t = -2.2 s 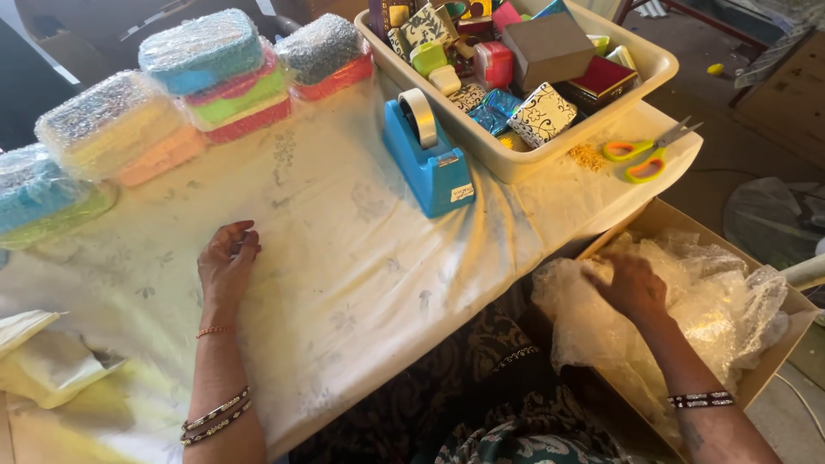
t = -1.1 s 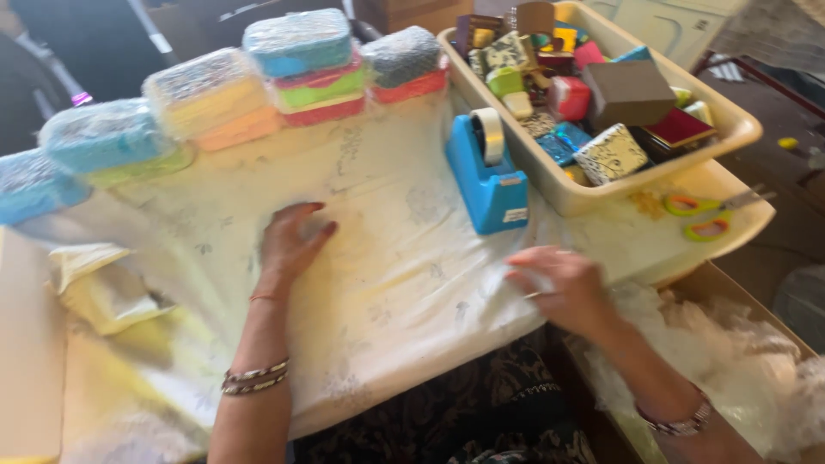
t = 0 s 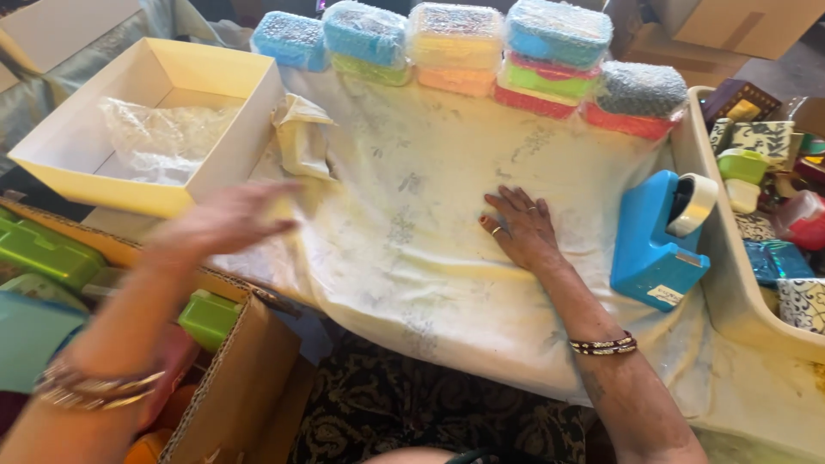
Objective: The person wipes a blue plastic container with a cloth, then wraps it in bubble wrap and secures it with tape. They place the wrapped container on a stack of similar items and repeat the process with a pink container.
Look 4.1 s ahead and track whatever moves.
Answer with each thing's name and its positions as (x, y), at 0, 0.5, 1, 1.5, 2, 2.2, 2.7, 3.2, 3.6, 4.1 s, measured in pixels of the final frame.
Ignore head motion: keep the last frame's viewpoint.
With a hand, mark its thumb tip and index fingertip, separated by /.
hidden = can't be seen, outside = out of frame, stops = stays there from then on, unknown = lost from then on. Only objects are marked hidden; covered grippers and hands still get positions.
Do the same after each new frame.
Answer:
pink lunch box with cartoon lid: hidden hidden outside (431, 192) (456, 195) (456, 195) (456, 195) (474, 201) (480, 210) (477, 174)
pale yellow wiping cloth: (303, 135) (303, 135) (303, 135) (303, 135) (305, 117) (343, 115) (520, 187) (506, 201) (507, 196) (546, 165)
right hand: (484, 223)/(489, 198) (485, 224)/(491, 200) (488, 224)/(493, 200) (502, 211)/(508, 187) (514, 193)/(516, 178) (513, 190)/(526, 168) (531, 200)/(532, 174) (508, 199)/(517, 180) (531, 197)/(529, 179) (569, 190)/(570, 160)

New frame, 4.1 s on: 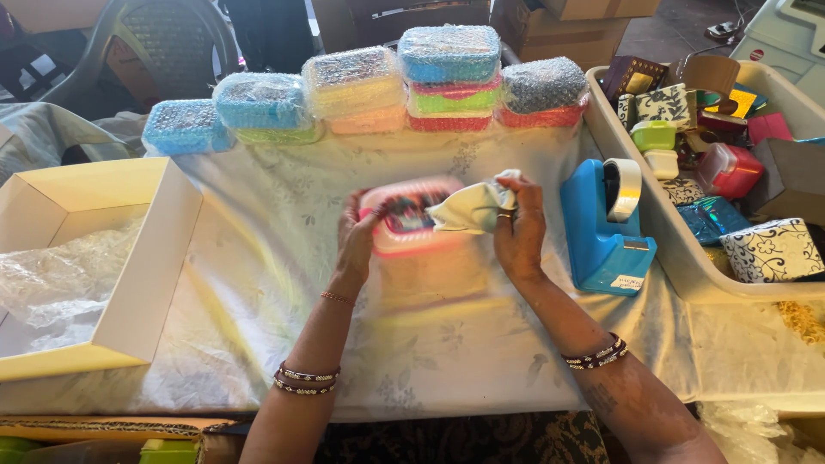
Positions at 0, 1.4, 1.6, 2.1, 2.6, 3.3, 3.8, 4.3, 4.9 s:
pink lunch box with cartoon lid: (412, 217) (435, 225) (431, 230) (434, 225) (432, 223) (437, 224) (442, 199) (436, 232) (433, 203)
pale yellow wiping cloth: (474, 206) (472, 207) (461, 200) (470, 209) (464, 215) (472, 224) (450, 250) (451, 254) (473, 227)
left hand: (387, 207)/(383, 191) (413, 214)/(419, 203) (415, 216)/(422, 202) (416, 217)/(420, 202) (401, 208)/(412, 201) (423, 226)/(420, 203) (427, 235)/(407, 191) (438, 250)/(428, 208) (388, 205)/(360, 172)
right hand: (508, 210)/(499, 182) (471, 213)/(473, 171) (444, 236)/(442, 197) (469, 206)/(479, 165) (447, 228)/(446, 186) (473, 206)/(480, 169) (459, 213)/(460, 193) (452, 240)/(472, 185) (472, 207)/(476, 176)

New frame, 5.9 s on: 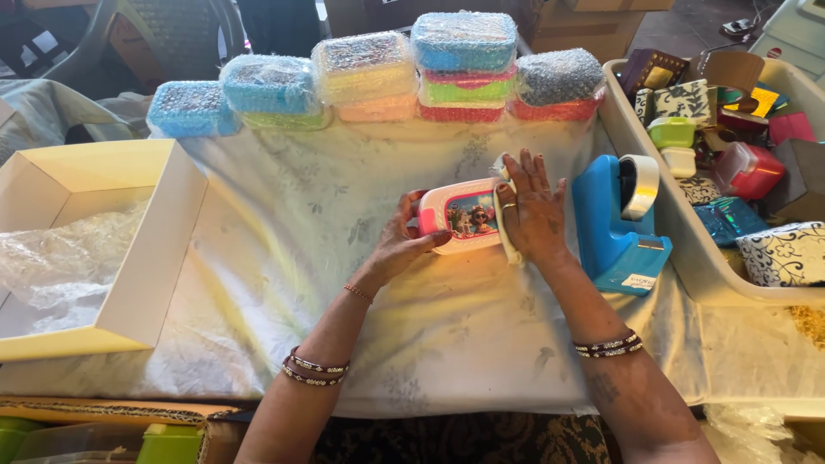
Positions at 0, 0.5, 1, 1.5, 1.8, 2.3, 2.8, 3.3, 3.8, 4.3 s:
pink lunch box with cartoon lid: (469, 217) (454, 223) (445, 210) (454, 228) (432, 195) (446, 219) (421, 203) (465, 218) (458, 222) (447, 207)
pale yellow wiping cloth: (508, 213) (483, 193) (501, 219) (533, 242) (484, 235) (491, 252) (481, 240) (452, 208) (486, 222) (484, 220)
left hand: (449, 235)/(431, 195) (446, 235)/(433, 195) (424, 217)/(411, 183) (421, 212)/(420, 196) (399, 195)/(391, 185) (445, 230)/(424, 187) (398, 195)/(367, 168) (435, 228)/(429, 195) (445, 227)/(435, 207) (417, 210)/(415, 196)
right hand: (499, 191)/(504, 158) (457, 221)/(448, 189) (514, 182)/(502, 173) (508, 192)/(490, 177) (507, 187)/(484, 172) (493, 196)/(469, 183) (468, 215)/(471, 185) (441, 249)/(442, 207) (479, 202)/(485, 169) (508, 189)/(497, 178)

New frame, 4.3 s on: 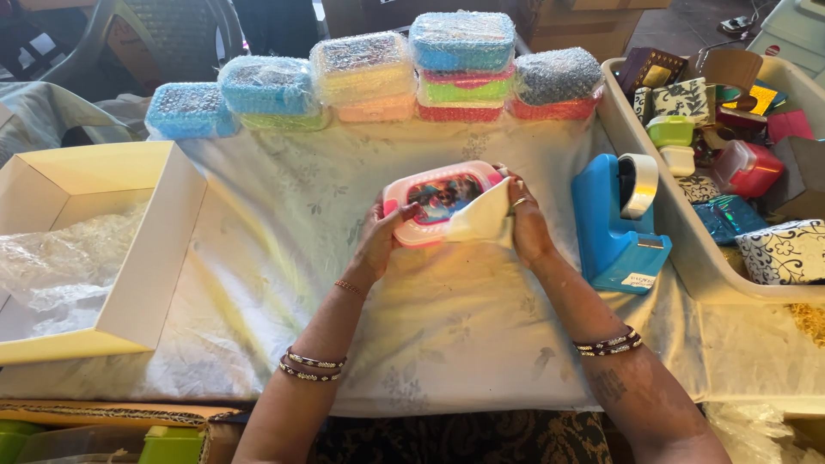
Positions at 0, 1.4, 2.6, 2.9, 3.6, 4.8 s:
pink lunch box with cartoon lid: (443, 202) (409, 181) (450, 215) (449, 198) (447, 196) (442, 192)
pale yellow wiping cloth: (481, 215) (450, 257) (480, 176) (511, 194) (507, 240) (485, 246)
left hand: (414, 206)/(412, 192) (394, 190)/(353, 169) (439, 218)/(422, 194) (430, 207)/(412, 185) (418, 202)/(414, 189) (394, 192)/(370, 173)
right hand: (504, 185)/(493, 173) (447, 226)/(450, 189) (466, 204)/(470, 170) (521, 181)/(509, 172) (531, 174)/(487, 169) (489, 190)/(485, 172)

